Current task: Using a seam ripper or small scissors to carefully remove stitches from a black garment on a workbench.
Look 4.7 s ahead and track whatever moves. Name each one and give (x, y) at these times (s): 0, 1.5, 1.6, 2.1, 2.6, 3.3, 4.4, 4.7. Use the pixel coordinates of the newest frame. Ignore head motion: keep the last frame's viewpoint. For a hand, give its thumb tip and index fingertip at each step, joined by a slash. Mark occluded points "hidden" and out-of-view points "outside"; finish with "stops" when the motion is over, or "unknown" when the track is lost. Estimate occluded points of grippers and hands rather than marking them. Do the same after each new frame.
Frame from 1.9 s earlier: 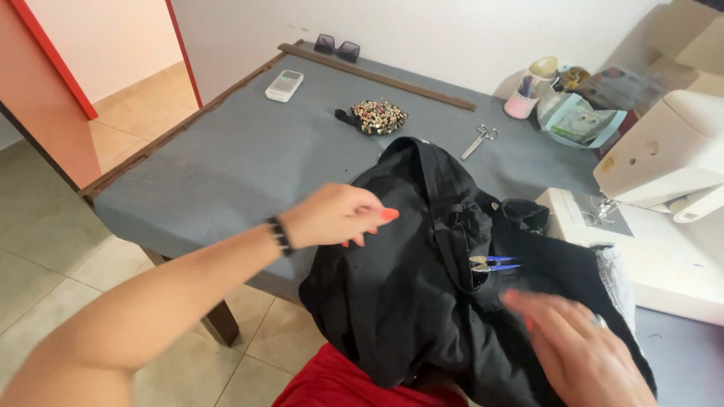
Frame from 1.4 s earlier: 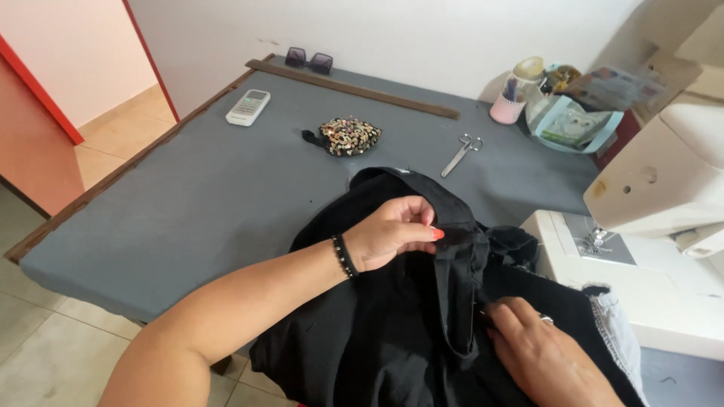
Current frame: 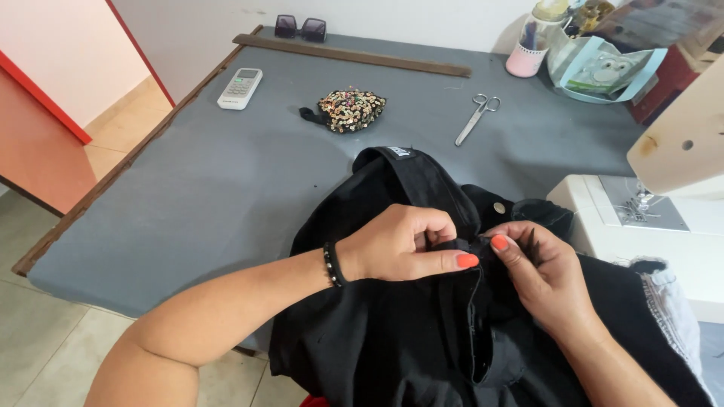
black trousers: (396, 300) (405, 315) (406, 316) (408, 318) (413, 328) (411, 324) (408, 326) (404, 325)
blue-handled thread snips: hidden hidden (530, 321) (516, 315) (505, 314) (498, 311) stops
left hand: (466, 259)/(444, 255) (473, 286)/(469, 283) (473, 285)/(470, 283) (472, 291)/(467, 286) (477, 290)/(472, 288) (477, 286)/(472, 286) (477, 291)/(475, 297) (480, 306)/(473, 304)
right hand: (498, 236)/(490, 235) (528, 331)/(520, 304) (541, 335)/(534, 307) (512, 318)/(498, 326) (528, 305)/(505, 342) (520, 307)/(504, 347) (514, 307)/(512, 350) (512, 316)/(513, 354)

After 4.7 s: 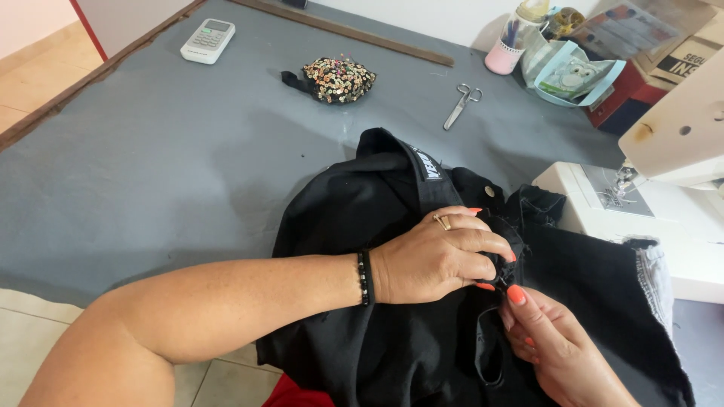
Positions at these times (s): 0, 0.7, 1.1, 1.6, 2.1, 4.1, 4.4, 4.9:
blue-handled thread snips: (506, 289) (512, 290) (587, 269) (538, 250) (538, 244) hidden (531, 287) (517, 288)
left hand: (494, 281)/(484, 280) (492, 282)/(495, 281) (474, 273)/(481, 272) (486, 275)/(460, 262) (490, 257)/(477, 264) (494, 272)/(483, 272) stops
right hand: (514, 293)/(513, 331) (520, 288)/(507, 324) (546, 274)/(532, 263) (494, 257)/(498, 248) (507, 242)/(506, 238) unknown

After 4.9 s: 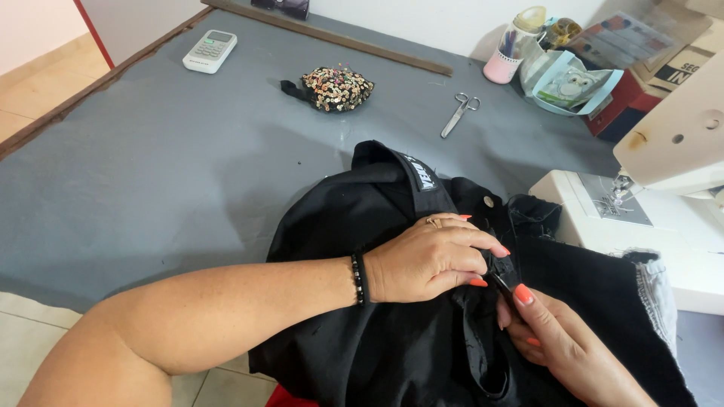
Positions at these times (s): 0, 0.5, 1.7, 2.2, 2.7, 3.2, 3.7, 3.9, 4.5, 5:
black trousers: (387, 311) (385, 311) (394, 306) (393, 306) (390, 303) (394, 300) stops
blue-handled thread snips: (508, 293) (506, 293) (518, 258) (529, 247) (512, 234) (497, 264) (493, 263) (493, 264) (488, 257) (495, 249)
left hand: (483, 279)/(477, 279) (483, 279)/(477, 283) (497, 276)/(458, 268) (489, 266)/(460, 272) (490, 271)/(475, 274) (481, 257)/(472, 261) stops
right hand: (519, 289)/(504, 330) (518, 291)/(505, 330) (495, 262)/(495, 255) (503, 252)/(504, 247) (493, 244)/(490, 230) (518, 255)/(490, 291) (505, 255)/(492, 292) (504, 254)/(489, 289) (496, 253)/(500, 289) (505, 250)/(503, 287)

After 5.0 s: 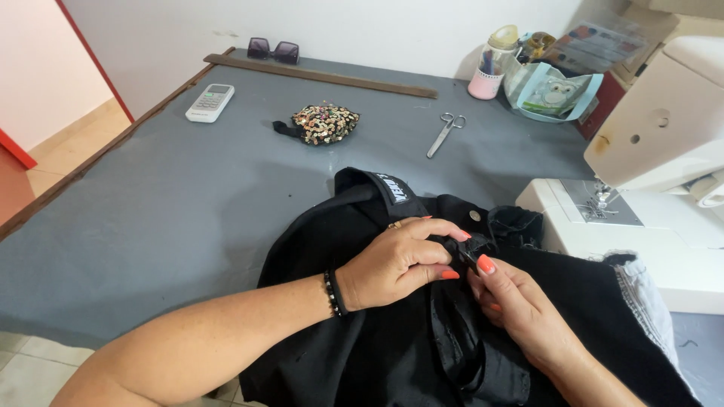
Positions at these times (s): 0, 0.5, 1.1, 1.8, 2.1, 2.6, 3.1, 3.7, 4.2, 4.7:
blue-handled thread snips: (472, 262) (467, 270) (465, 270) (483, 236) (514, 224) (489, 256) (497, 235) (487, 227) (451, 266) (478, 261)
left hand: (453, 271)/(444, 276) (449, 268)/(441, 273) (451, 268)/(440, 277) (434, 263)/(414, 274) (426, 263)/(400, 276) (450, 271)/(417, 274) (446, 265)/(414, 273) (450, 269)/(444, 275) (438, 247)/(434, 251) (436, 249)/(430, 253)
right hand: (481, 263)/(485, 300) (476, 265)/(486, 302) (474, 264)/(488, 301) (454, 261)/(453, 237) (476, 240)/(479, 235) (464, 263)/(458, 252) (472, 242)/(469, 242) (463, 245)/(463, 230) (461, 263)/(469, 289) (476, 274)/(480, 295)

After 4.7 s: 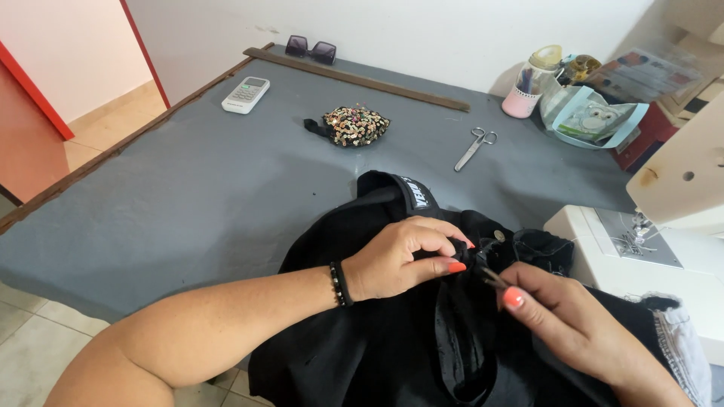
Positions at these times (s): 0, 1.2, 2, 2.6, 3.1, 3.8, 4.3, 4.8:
black trousers: (385, 317) (387, 323) (390, 313) (384, 313) (388, 310) (397, 305) (413, 300) (434, 299)
blue-handled thread snips: (501, 284) (481, 274) (515, 256) (533, 264) (536, 257) (555, 273) (561, 292) (631, 241)
left hand: (459, 266)/(452, 270) (457, 265)/(455, 267) (444, 261)/(448, 225) (462, 244)/(434, 255) (452, 227)/(447, 230) (478, 228)/(498, 195) (522, 186)/(481, 189) (493, 210)/(491, 198)
right hand: (498, 297)/(499, 319) (491, 265)/(488, 312) (489, 267)/(496, 229) (492, 273)/(506, 264) (496, 269)/(516, 261) (531, 278)/(543, 249) (536, 307)/(537, 268) (600, 244)/(615, 227)

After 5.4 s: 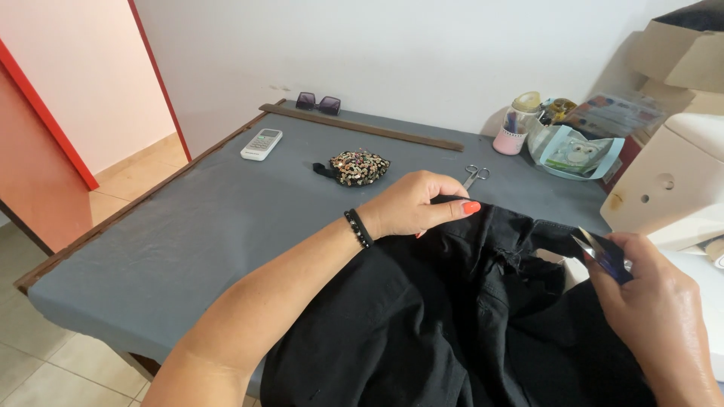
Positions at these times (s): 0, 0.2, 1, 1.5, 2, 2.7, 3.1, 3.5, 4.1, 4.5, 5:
black trousers: (436, 311) (437, 307) (426, 311) (430, 319) (401, 333) (377, 317) (384, 340) (389, 349) (386, 347) (388, 344) (388, 350)
blue-handled thread snips: (603, 257) (604, 259) (536, 277) (552, 279) (503, 343) (435, 365) (509, 300) (503, 296) (512, 273) (520, 270) (508, 278)
left hand: (475, 204)/(464, 220) (477, 204)/(463, 217) (476, 188)/(466, 205) (460, 213)/(475, 213) (446, 275)/(451, 277) (443, 309)/(416, 283) (439, 295)/(454, 297) (453, 296)/(450, 294) (450, 301)/(445, 253) (456, 299)/(436, 284) (465, 306)/(464, 293)
right hand: (591, 263)/(609, 245) (590, 261)/(608, 231) (529, 286)/(530, 274) (523, 283)/(535, 264) (489, 332)/(495, 310) (428, 350)/(439, 328) (488, 309)/(493, 287) (477, 310)/(490, 295) (481, 282)/(485, 279) (490, 274)/(493, 279) (479, 283)/(479, 284)

